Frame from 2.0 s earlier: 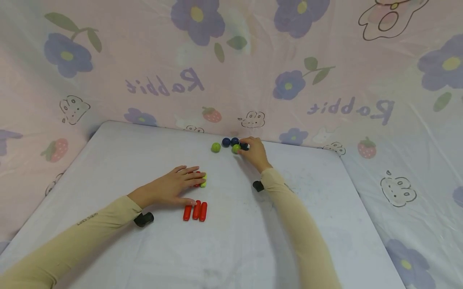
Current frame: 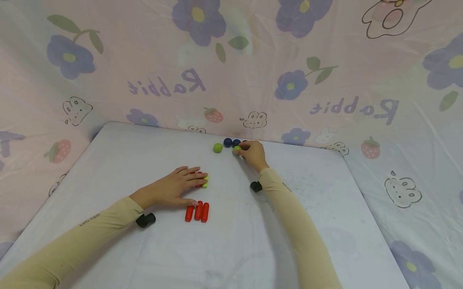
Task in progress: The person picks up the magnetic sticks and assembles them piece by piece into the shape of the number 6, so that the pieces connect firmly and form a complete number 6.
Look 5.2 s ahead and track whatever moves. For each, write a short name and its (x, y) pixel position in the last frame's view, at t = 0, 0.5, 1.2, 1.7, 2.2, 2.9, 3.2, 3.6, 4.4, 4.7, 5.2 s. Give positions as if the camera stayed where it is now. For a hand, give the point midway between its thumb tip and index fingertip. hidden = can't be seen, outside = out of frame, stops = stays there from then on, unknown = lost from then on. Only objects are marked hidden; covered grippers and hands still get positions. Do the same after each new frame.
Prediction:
green magnetic ball: (237, 150) (237, 150) (238, 155) (239, 172) (248, 182) stops
lime green magnetic stick: (205, 181) (205, 181) (205, 181) (205, 181) (205, 181) (205, 181) (206, 180) (206, 180) (216, 175) (218, 174) (227, 177)
right hand: (239, 149) (240, 149) (241, 154) (242, 171) (250, 182) stops

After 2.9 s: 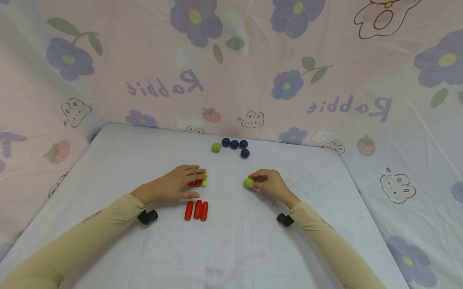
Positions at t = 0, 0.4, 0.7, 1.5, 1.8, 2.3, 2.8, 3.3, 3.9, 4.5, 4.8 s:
lime green magnetic stick: (205, 180) (205, 179) (205, 179) (214, 175) (217, 173) (225, 176) (233, 178) (238, 181) stops
left hand: (204, 187) (205, 181) (209, 182) (219, 179) (222, 176) (230, 178) (237, 180) (242, 182) (242, 182) (238, 174) (228, 154)

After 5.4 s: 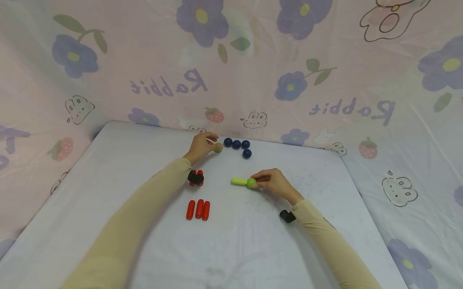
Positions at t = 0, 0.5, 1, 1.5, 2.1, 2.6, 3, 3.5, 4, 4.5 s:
green magnetic ball: (218, 148) (219, 147) (219, 146) (218, 147) (220, 151) (220, 153) (220, 157) (223, 166) (224, 174) (227, 179)
left hand: (221, 142) (222, 147) (220, 147) (221, 148) (222, 152) (223, 154) (222, 157) (225, 168) (226, 176) (229, 181)

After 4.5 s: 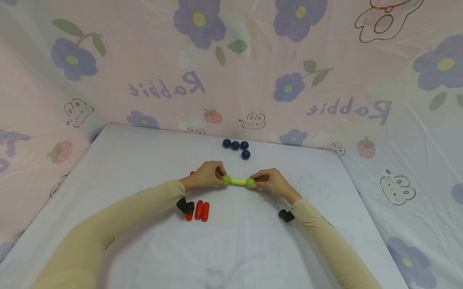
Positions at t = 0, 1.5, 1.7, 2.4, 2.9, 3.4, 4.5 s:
left hand: (228, 181) (204, 170) (197, 171) (194, 178) stops

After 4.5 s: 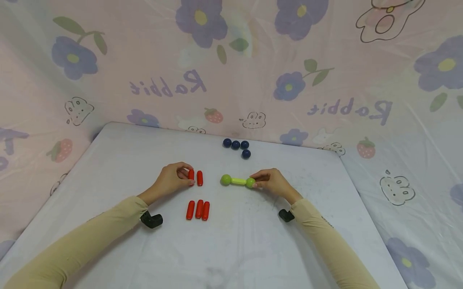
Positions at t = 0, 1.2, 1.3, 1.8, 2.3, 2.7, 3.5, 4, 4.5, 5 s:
red magnetic stick: (191, 176) (212, 187) (215, 189) (222, 196) (224, 196) stops
left hand: (194, 177) (213, 187) (216, 189) (225, 196) stops
right hand: (253, 182) (253, 182) (254, 182) (253, 182) (254, 183) (254, 183) (254, 182) (253, 183) (253, 182) (253, 162)

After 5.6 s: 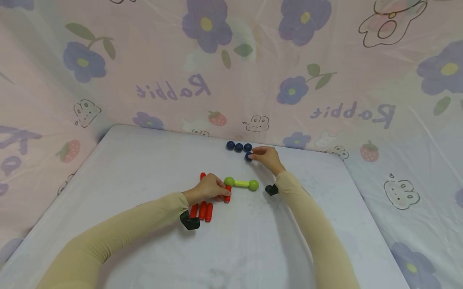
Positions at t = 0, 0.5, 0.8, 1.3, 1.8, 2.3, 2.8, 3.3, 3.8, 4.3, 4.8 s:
dark blue magnetic ball: (248, 157) (248, 156) (248, 157) (250, 156) (250, 157) (250, 169) (244, 185) (234, 199) (228, 207) stops
right hand: (253, 153) (251, 154) (251, 154) (252, 154) (253, 156) (252, 169) (246, 184) (236, 200) (230, 207) stops

